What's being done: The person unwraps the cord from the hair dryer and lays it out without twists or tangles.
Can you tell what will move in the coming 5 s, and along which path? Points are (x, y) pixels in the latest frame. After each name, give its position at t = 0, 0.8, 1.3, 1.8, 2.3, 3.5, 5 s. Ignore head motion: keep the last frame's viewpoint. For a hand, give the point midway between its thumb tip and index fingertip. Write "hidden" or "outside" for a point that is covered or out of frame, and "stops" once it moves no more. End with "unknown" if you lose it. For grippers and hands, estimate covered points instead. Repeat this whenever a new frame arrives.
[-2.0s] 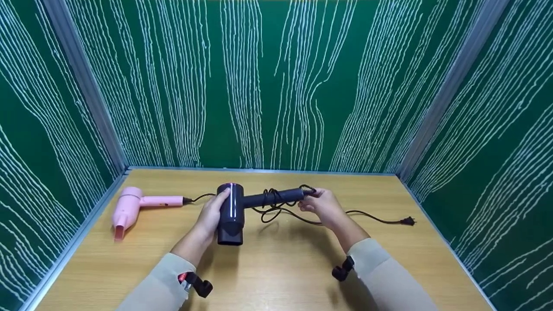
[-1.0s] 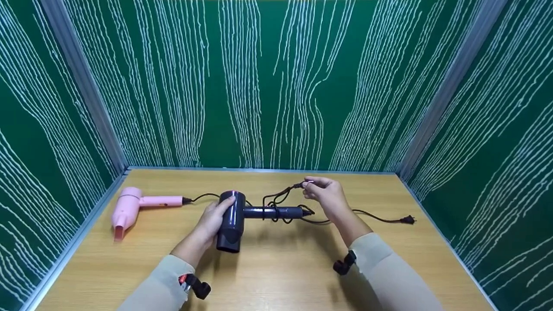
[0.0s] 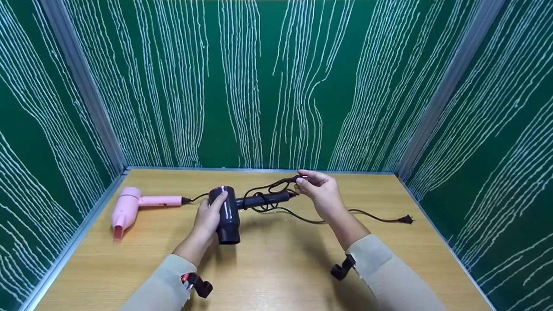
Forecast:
black hair dryer's power cord: (266, 193) (270, 198) (270, 198) (268, 198) (270, 197) (280, 206) (267, 180)
left hand: (231, 192) (227, 188) (226, 185) (228, 183) (231, 184) (248, 196) (219, 184)
right hand: (308, 175) (306, 180) (306, 186) (307, 187) (308, 188) (313, 178) (312, 176)

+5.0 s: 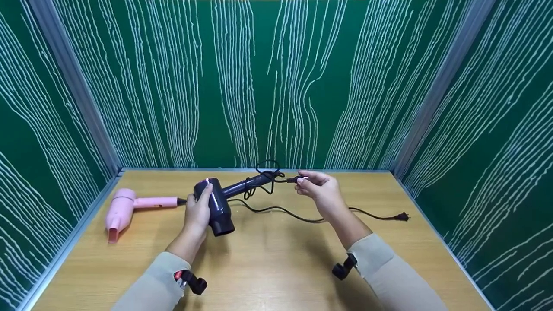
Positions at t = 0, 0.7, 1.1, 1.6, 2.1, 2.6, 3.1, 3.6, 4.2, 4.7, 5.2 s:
black hair dryer: (219, 201) (214, 200) (216, 200) (221, 199) (225, 199) (230, 205) (232, 217) (223, 212) (214, 204) (213, 202) (210, 201)
black hair dryer's power cord: (263, 180) (263, 190) (262, 195) (265, 195) (268, 193) (274, 202) (283, 203) (276, 196) (269, 201) stops
left hand: (215, 185) (207, 185) (212, 184) (217, 183) (224, 183) (233, 186) (242, 194) (228, 190) (211, 186) (208, 186) (205, 185)
right hand: (308, 175) (308, 179) (309, 183) (311, 185) (313, 186) (313, 181) (316, 173) (320, 167) (320, 167) (322, 171) (323, 173)

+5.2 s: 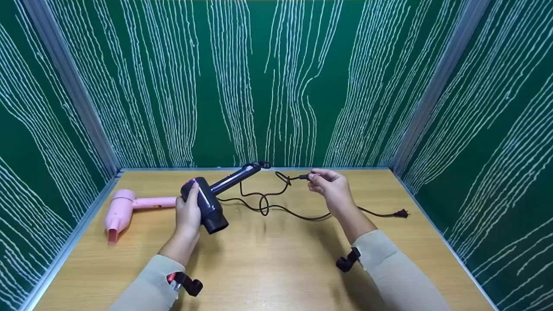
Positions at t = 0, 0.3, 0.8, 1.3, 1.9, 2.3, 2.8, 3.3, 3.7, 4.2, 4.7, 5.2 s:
black hair dryer: (208, 200) (215, 201) (222, 209) (217, 222) (165, 225) (133, 236) (109, 252) (88, 260) (84, 257) (88, 249) stops
black hair dryer's power cord: (264, 198) (272, 202) (291, 201) (304, 201) (296, 194) (305, 198) (315, 216) (311, 223) (305, 231) (301, 227) (300, 234) (300, 240)
left hand: (203, 185) (211, 184) (227, 187) (229, 196) (170, 199) (133, 213) (105, 233) (85, 245) (78, 244) (80, 235) (86, 234) (87, 235)
right hand: (321, 171) (319, 175) (324, 173) (337, 163) (384, 154) (410, 163) (437, 176) (457, 189) (461, 205) (444, 213) (436, 216) (432, 216)

